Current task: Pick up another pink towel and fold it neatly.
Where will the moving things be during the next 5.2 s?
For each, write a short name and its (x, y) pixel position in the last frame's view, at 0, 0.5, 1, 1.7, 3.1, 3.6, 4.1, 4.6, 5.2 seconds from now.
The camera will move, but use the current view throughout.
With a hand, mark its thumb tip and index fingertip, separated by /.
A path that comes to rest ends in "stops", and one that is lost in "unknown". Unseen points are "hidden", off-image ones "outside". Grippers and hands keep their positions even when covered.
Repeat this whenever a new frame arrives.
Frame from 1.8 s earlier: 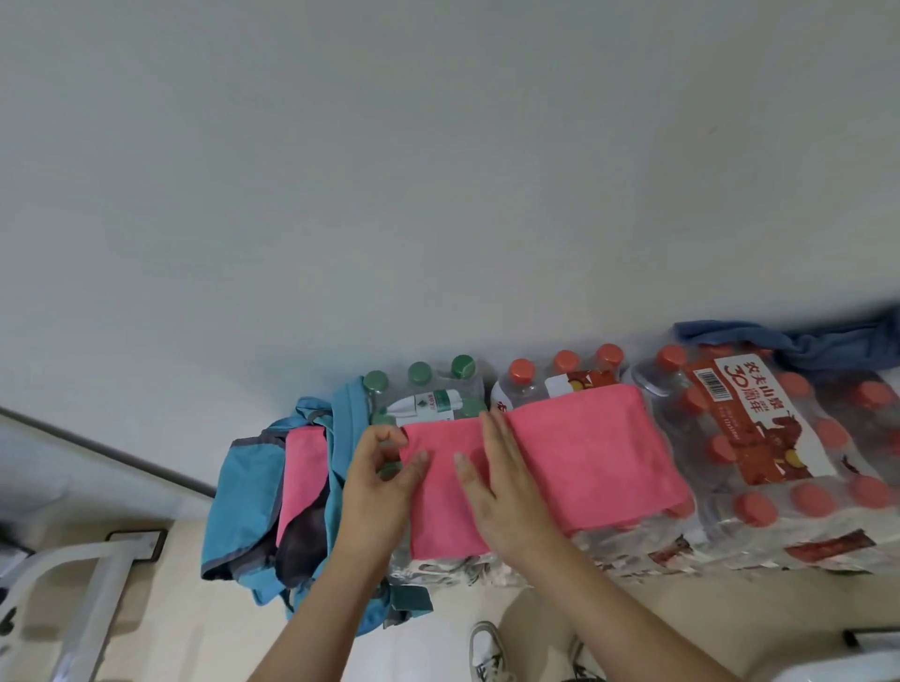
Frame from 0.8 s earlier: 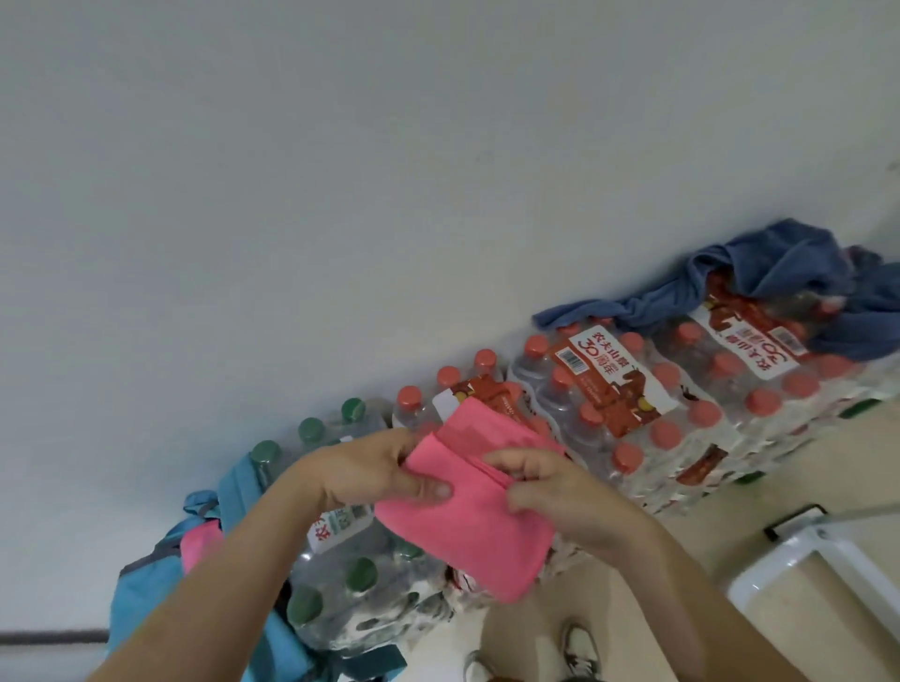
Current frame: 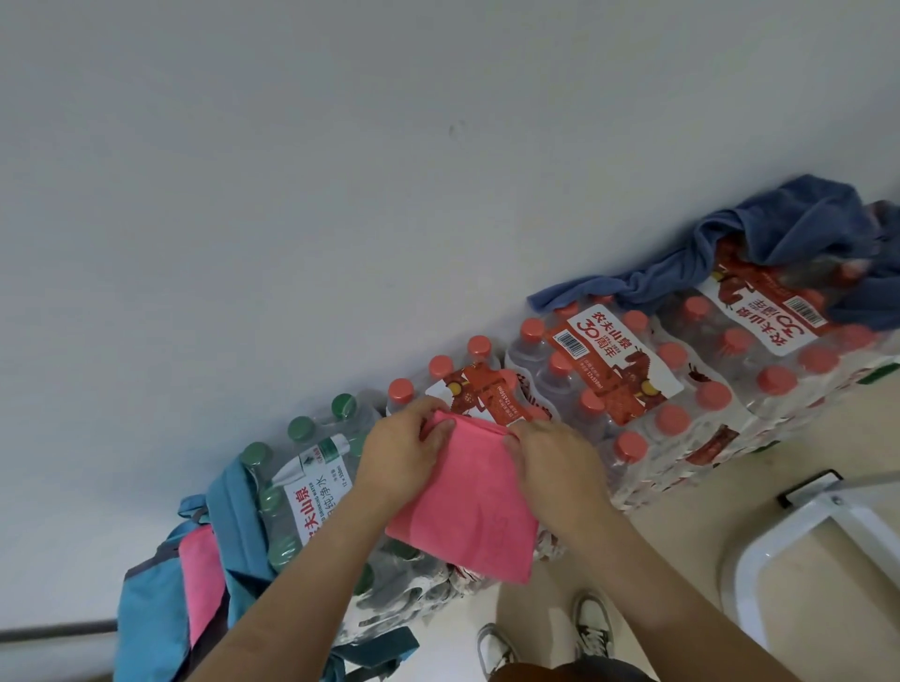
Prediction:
pink towel: (471, 499) (475, 497) (473, 500) (478, 504) (482, 451) (491, 431) (485, 431) (494, 421) (490, 418)
left hand: (447, 412)/(448, 405) (454, 406)/(447, 409) (456, 424)/(457, 412) (438, 442)/(459, 429) (504, 524)/(494, 477) (484, 451)/(470, 460) (445, 420)/(442, 437) (453, 442)/(459, 412) (457, 470)/(452, 418)
right hand: (508, 428)/(508, 432) (513, 425)/(514, 439) (520, 442)/(507, 439) (492, 458)/(496, 428) (496, 492)/(476, 438) (519, 449)/(491, 433) (502, 407)/(504, 402) (497, 391)/(517, 375) (516, 441)/(488, 391)

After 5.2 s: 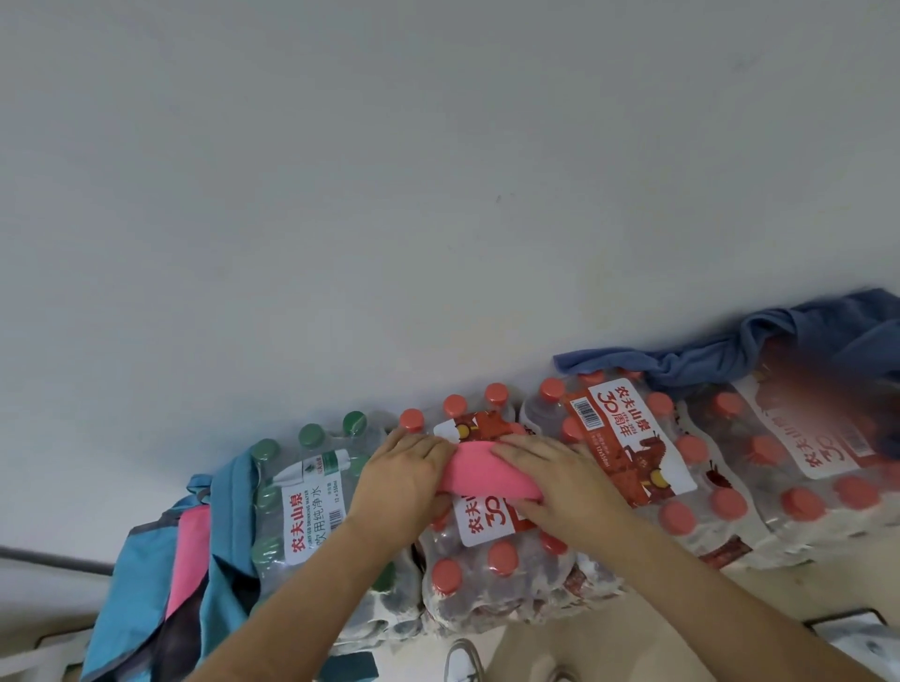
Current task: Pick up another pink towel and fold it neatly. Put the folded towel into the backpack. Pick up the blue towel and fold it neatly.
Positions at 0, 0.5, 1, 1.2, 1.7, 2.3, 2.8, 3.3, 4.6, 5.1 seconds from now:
pink towel: (488, 471) (486, 526) outside outside (89, 584) (180, 585) (213, 557) (184, 559) hidden hidden
left hand: (444, 515)/(451, 462) (463, 552)/(466, 536) outside/(239, 617) outside (105, 604)/(79, 543) (196, 626)/(189, 539) (231, 594)/(215, 507) (200, 600)/(222, 544) (807, 487)/(845, 490) outside
right hand: (509, 501)/(492, 443) (482, 458)/(476, 442) (248, 649)/(243, 609) (137, 653)/(143, 620) (176, 610)/(220, 598) (237, 565)/(206, 490) (219, 580)/(237, 569) (157, 600)/(198, 558) outside outside

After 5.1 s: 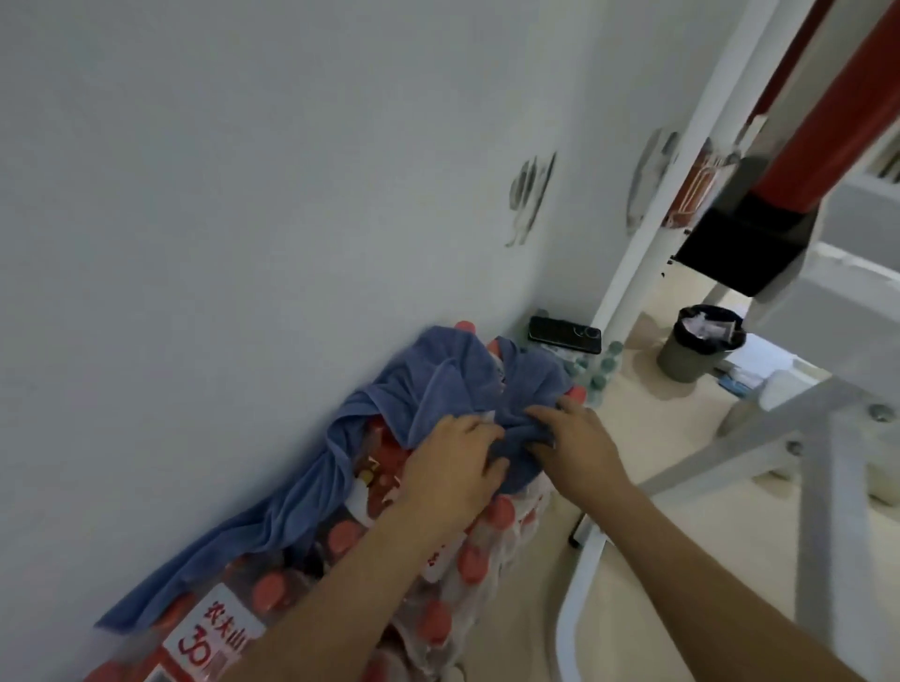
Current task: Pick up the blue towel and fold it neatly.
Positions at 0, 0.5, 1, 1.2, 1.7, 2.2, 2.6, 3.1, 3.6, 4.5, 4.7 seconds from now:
blue towel: (523, 401) (531, 374) (598, 431) (661, 506) hidden hidden hidden outside outside outside outside
left hand: (503, 455)/(500, 423) (483, 347)/(514, 353) (543, 402)/(545, 418) (570, 381)/(555, 389) outside unknown
right hand: (532, 445)/(521, 414) (550, 402)/(538, 387) (556, 369)/(537, 377) (555, 374)/(537, 352) outside unknown

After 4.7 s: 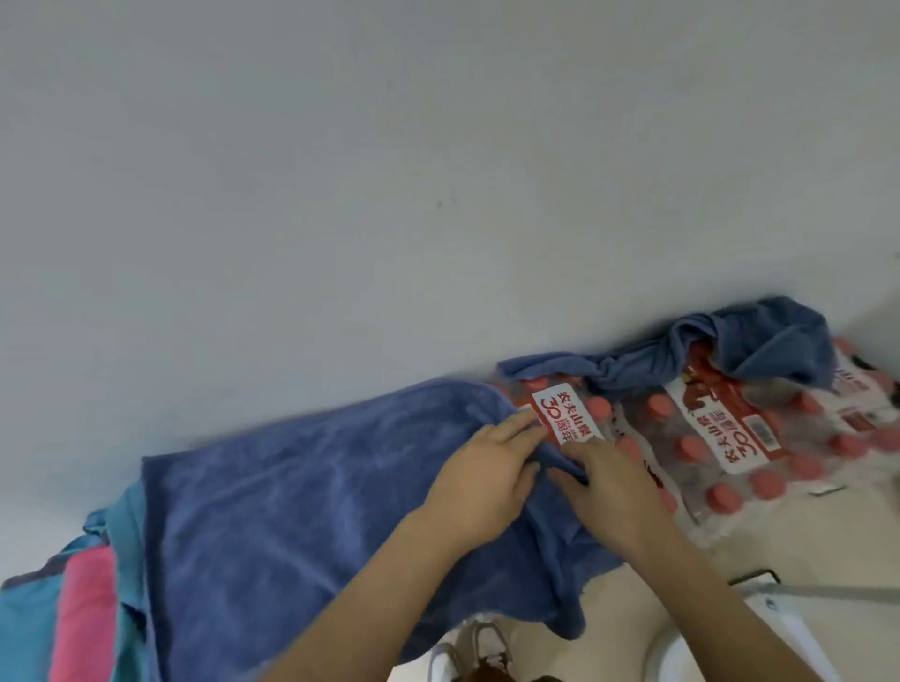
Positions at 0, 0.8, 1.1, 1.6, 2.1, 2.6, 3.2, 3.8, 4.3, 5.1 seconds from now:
blue towel: (373, 534) (381, 497) (477, 482) (496, 474) (519, 475) (539, 477) (514, 494) (533, 499) (422, 557) (355, 561)
left hand: (534, 457)/(547, 422) (558, 334)/(561, 349) (580, 308)/(596, 309) (624, 342)/(621, 339) (699, 397)/(660, 356) (790, 466)/(758, 455) (760, 467)/(750, 450) (679, 543)/(709, 484) outside/(373, 593) (219, 625)/(205, 641)
right hand: (553, 468)/(554, 479) (591, 503)/(605, 513) (692, 437)/(710, 467) (711, 428)/(722, 442) (717, 439)/(739, 446) (755, 375)/(747, 371) (661, 358)/(680, 358) (612, 317)/(607, 294) (345, 402)/(325, 379) (233, 475)/(226, 480)

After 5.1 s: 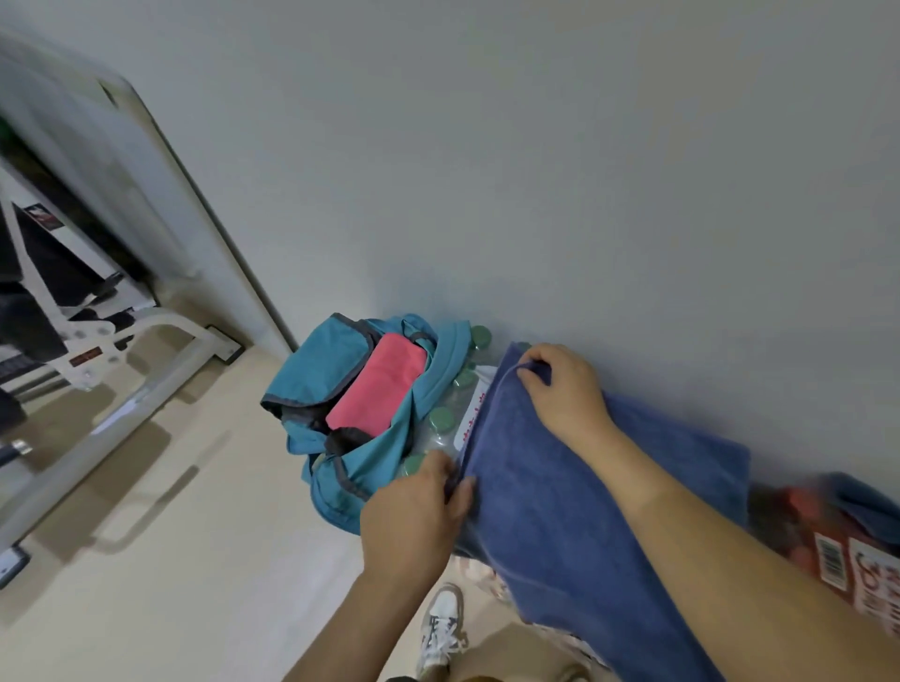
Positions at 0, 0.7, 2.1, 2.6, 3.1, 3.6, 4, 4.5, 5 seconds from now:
blue towel: (584, 520) (591, 512) (585, 510) (587, 508) (626, 561) outside outside (741, 621) (726, 580)
left hand: (469, 469)/(447, 468) (519, 440)/(497, 388) (461, 448)/(449, 457) (462, 474)/(466, 443) (508, 456)/(534, 442) unknown
right hand: (524, 369)/(520, 370) (537, 355)/(531, 353) (525, 356)/(510, 352) (534, 341)/(532, 337) outside unknown

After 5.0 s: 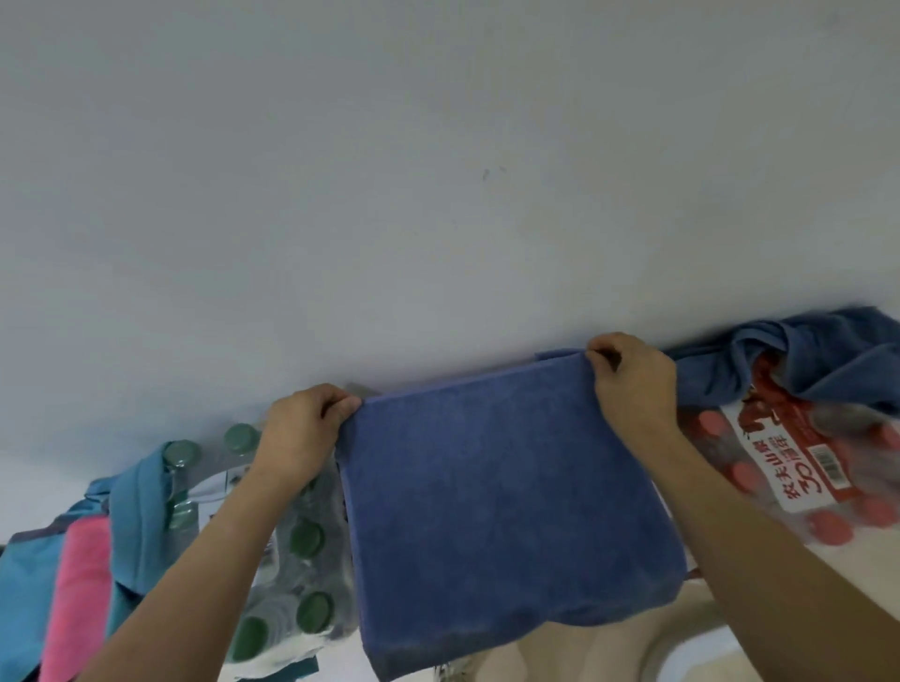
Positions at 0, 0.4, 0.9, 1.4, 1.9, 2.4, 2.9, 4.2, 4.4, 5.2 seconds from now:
blue towel: (503, 506) (499, 503) (494, 502) (512, 506) (512, 515) (523, 549) (527, 565) (513, 514) (498, 490) (514, 483)
left hand: (351, 394)/(351, 406) (363, 387)/(356, 400) (363, 417)/(324, 400) (412, 655)/(364, 633) outside outside outside (332, 490)/(343, 496) (335, 469)/(341, 480) (415, 472)/(414, 450)
right hand: (600, 352)/(591, 349) (590, 357)/(588, 350) (543, 418)/(579, 368) (680, 487)/(675, 456) (684, 612)/(688, 605) (703, 619)/(713, 618) (723, 658)/(703, 617) (654, 414)/(652, 413) (610, 394)/(611, 390) (589, 412)/(568, 398)

